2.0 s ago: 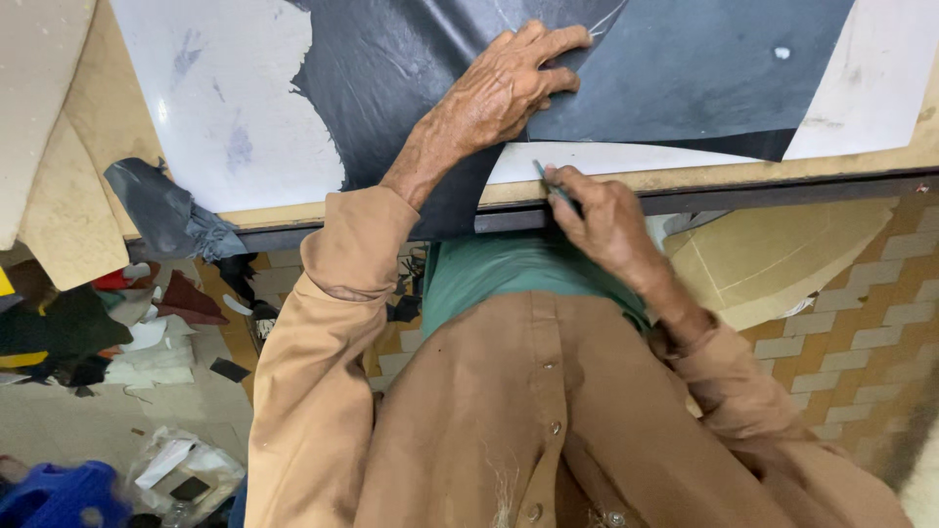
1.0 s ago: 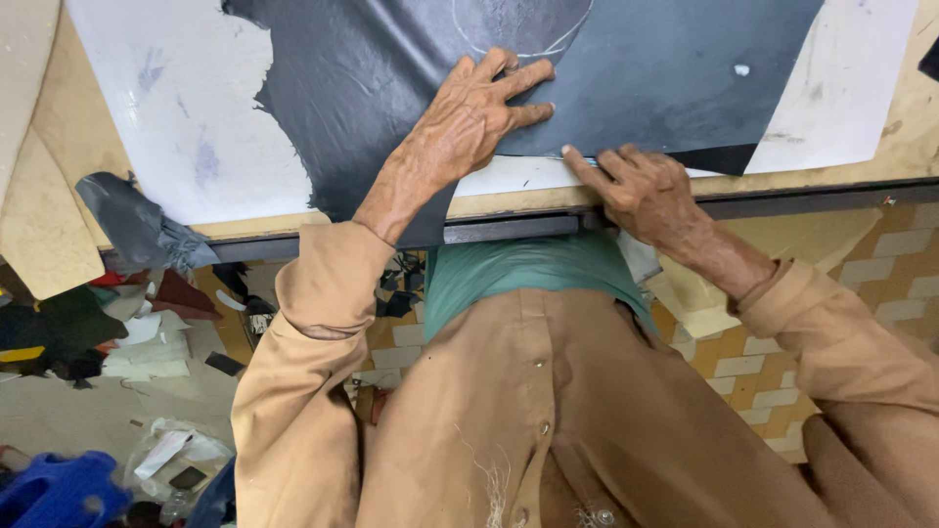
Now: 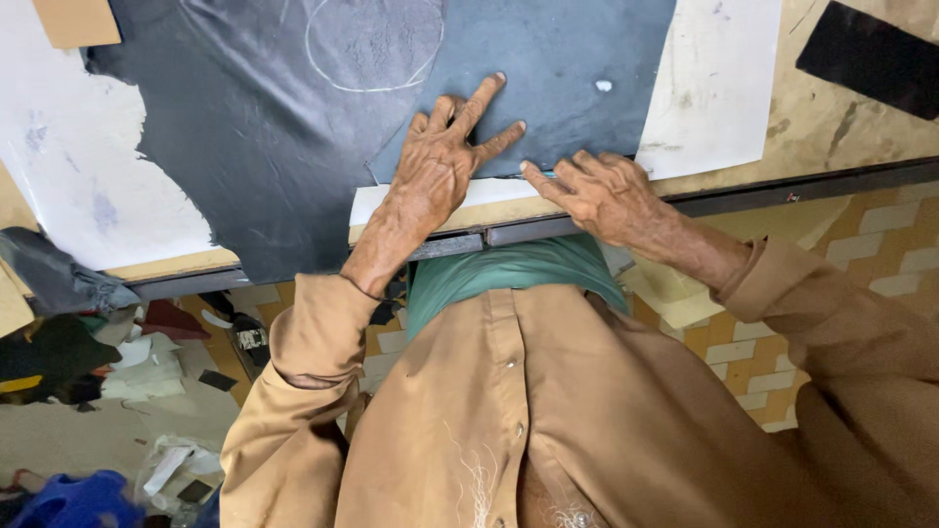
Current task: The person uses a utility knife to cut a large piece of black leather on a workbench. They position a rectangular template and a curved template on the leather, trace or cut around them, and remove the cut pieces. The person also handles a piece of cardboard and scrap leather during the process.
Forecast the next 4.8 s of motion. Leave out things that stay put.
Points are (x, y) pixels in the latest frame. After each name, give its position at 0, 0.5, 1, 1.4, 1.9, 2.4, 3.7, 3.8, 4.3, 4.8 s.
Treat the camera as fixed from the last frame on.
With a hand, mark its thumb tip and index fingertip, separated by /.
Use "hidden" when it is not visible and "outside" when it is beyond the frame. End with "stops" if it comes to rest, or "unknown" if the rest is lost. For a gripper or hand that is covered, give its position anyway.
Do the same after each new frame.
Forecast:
blue utility knife: (552, 175) (756, 144) (612, 198) (643, 105) hidden hidden hidden hidden hidden hidden
blue-gray leather panel: (546, 76) (546, 76) (546, 76) (534, 51) outside hidden hidden hidden hidden hidden
large black leather hide: (264, 117) (264, 117) (264, 117) (264, 117) (264, 117) (264, 117) (280, 74) (288, 82) (374, 251) outside
thin black leather offcut: (595, 173) (595, 173) (485, 267) hidden hidden hidden hidden hidden hidden hidden
left hand: (469, 151)/(517, 126) (463, 147)/(514, 128) (458, 149)/(511, 121) (544, 167)/(517, 116) outside outside (330, 258)/(318, 250) (351, 278)/(341, 275) (126, 403)/(121, 385) unknown
right hand: (568, 194)/(527, 167) (756, 145)/(721, 136) (641, 193)/(614, 173) (661, 116)/(607, 100) outside outside (278, 3)/outside (251, 2)/outside (579, 134)/(555, 92) outside

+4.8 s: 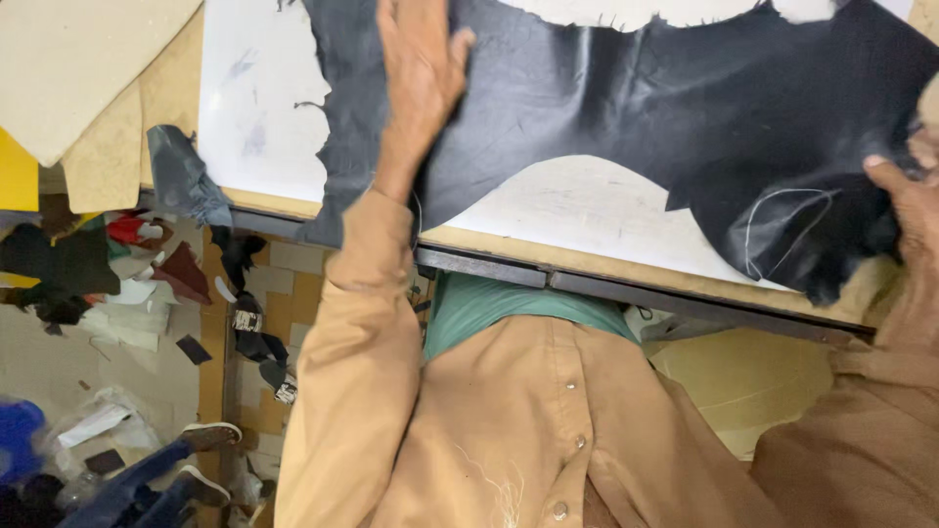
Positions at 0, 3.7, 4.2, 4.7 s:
large black leather hide: (616, 88) (578, 90) stops
large beige cardboard sheet: (73, 59) outside outside (94, 400)

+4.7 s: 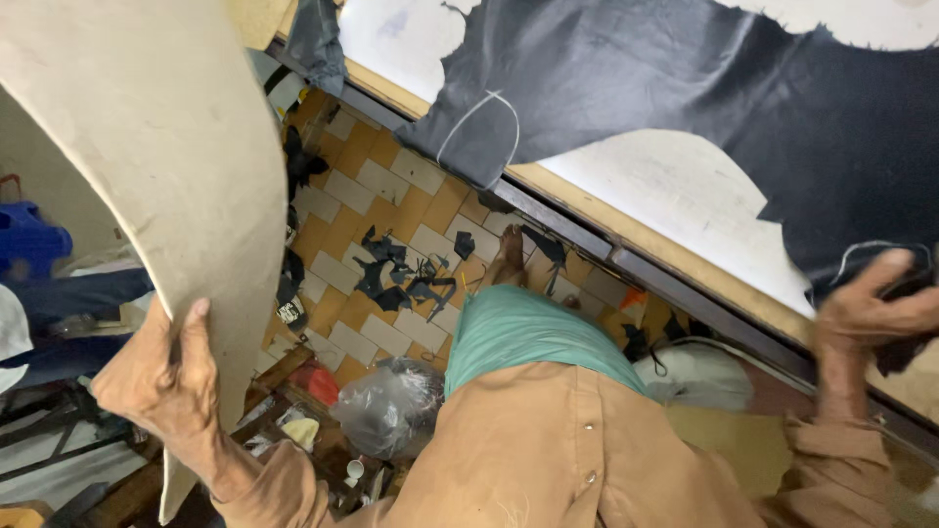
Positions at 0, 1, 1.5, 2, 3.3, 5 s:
large beige cardboard sheet: (183, 176) outside outside (768, 469) stops
left hand: (193, 306)/(165, 291) (654, 489)/(703, 521) (587, 416)/(622, 419) (589, 354)/(609, 348) outside unknown
right hand: (857, 249)/(879, 238) (630, 472)/(640, 459) outside unknown

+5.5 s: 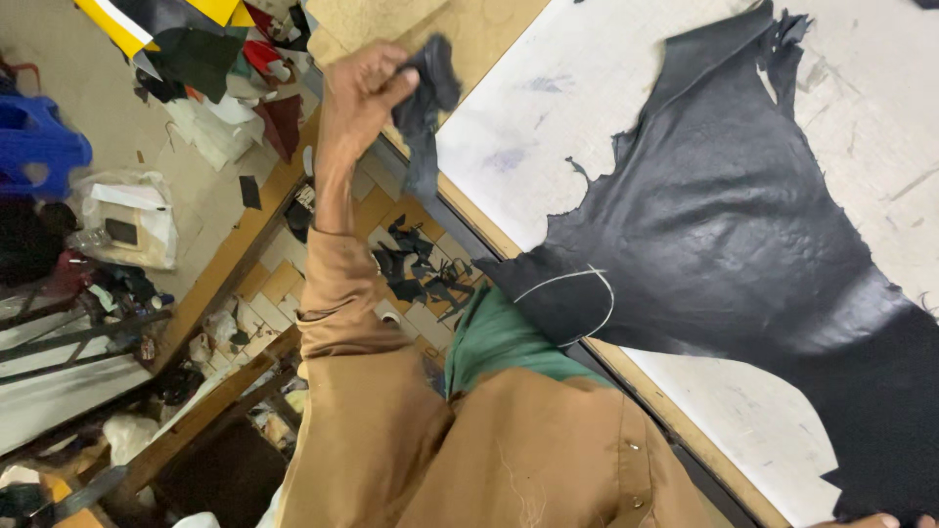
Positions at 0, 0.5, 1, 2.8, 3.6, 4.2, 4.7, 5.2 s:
large black leather hide: (807, 301) (807, 301) (807, 301) (807, 301) (807, 301) (828, 290) (801, 364) (785, 344)
curved beige template: hidden hidden hidden (874, 308) outside (799, 332) (772, 244) (772, 244)
small dark gray leather scrap: (424, 103) (507, 45) (497, 42) stops
left hand: (412, 76)/(415, 69) (492, 44)/(486, 6) (838, 264)/(909, 226) (856, 462)/(860, 428) (616, 276)/(615, 248) (542, 233)/(542, 206) (566, 273)/(569, 255) (674, 282)/(679, 257)

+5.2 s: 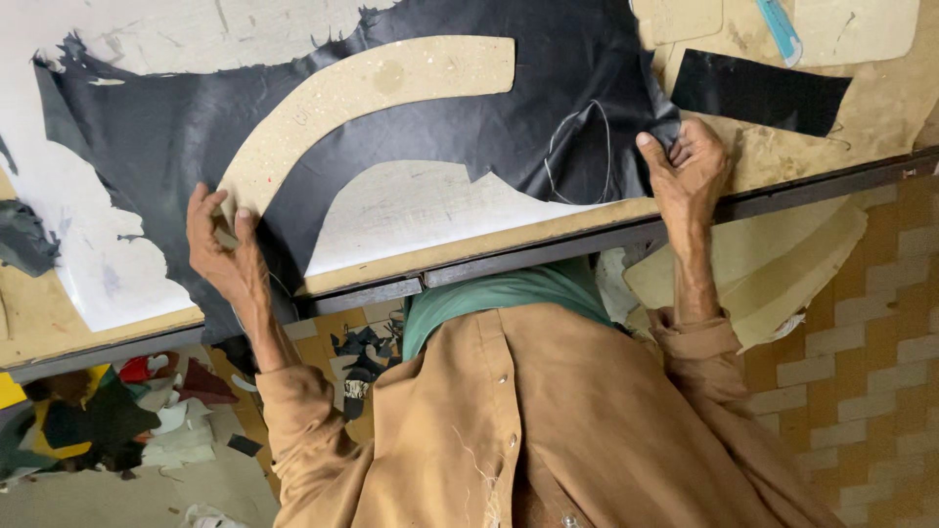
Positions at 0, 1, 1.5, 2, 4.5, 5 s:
large black leather hide: (403, 129) (393, 135) (364, 119) (365, 108) (382, 157) (382, 157)
curved beige template: (345, 88) (312, 102) (270, 226) (333, 186) (280, 137) (238, 142)
left hand: (243, 207)/(224, 193) (223, 209)/(217, 205) (295, 211)/(271, 201) (363, 167)/(353, 162) unknown
right hand: (642, 137)/(671, 145) outside outside outside (413, 98)/(400, 48) (415, 99)/(402, 61)

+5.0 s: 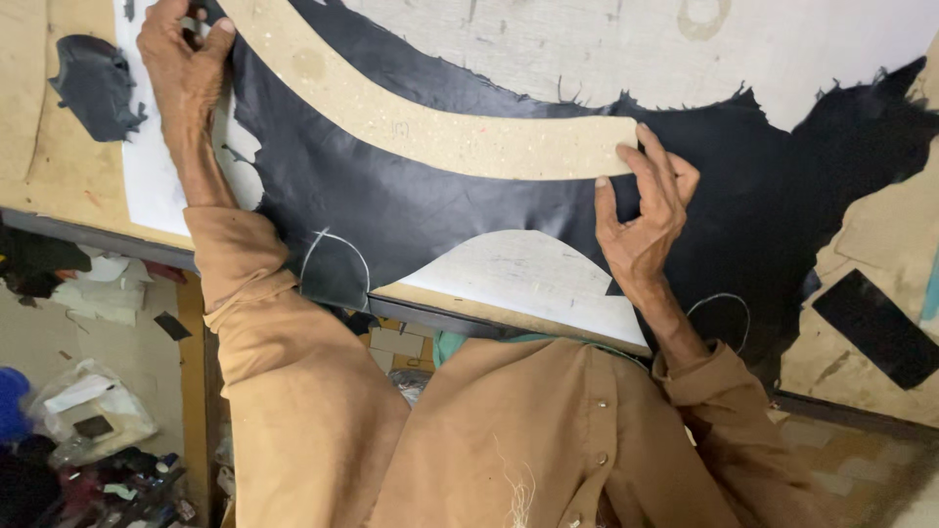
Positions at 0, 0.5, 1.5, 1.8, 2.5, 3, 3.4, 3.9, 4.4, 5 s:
large black leather hide: (528, 202) (528, 202) (546, 182) (547, 192) (416, 236) (448, 231) (475, 211) (433, 202) stops
curved beige template: (411, 132) (421, 127) (421, 127) (421, 127) (421, 127) (249, 174) stops
left hand: (229, 22)/outside (231, 58)/(202, 32) (262, 161)/(251, 176) (246, 154)/(238, 167) (117, 183)/(109, 200) (370, 220)/(354, 176) (493, 234)/(490, 199) (529, 268)/(528, 203) (732, 178)/(747, 110) (628, 289)/(637, 274)
right hand: (604, 185)/(620, 151) (642, 210)/(664, 168) (761, 315)/(785, 316) (799, 331)/(805, 337) (621, 347)/(628, 358) (706, 202)/(744, 204) (669, 152)/(717, 176) (700, 153)/(723, 172) (853, 236)/(856, 227) (675, 275)/(679, 243)

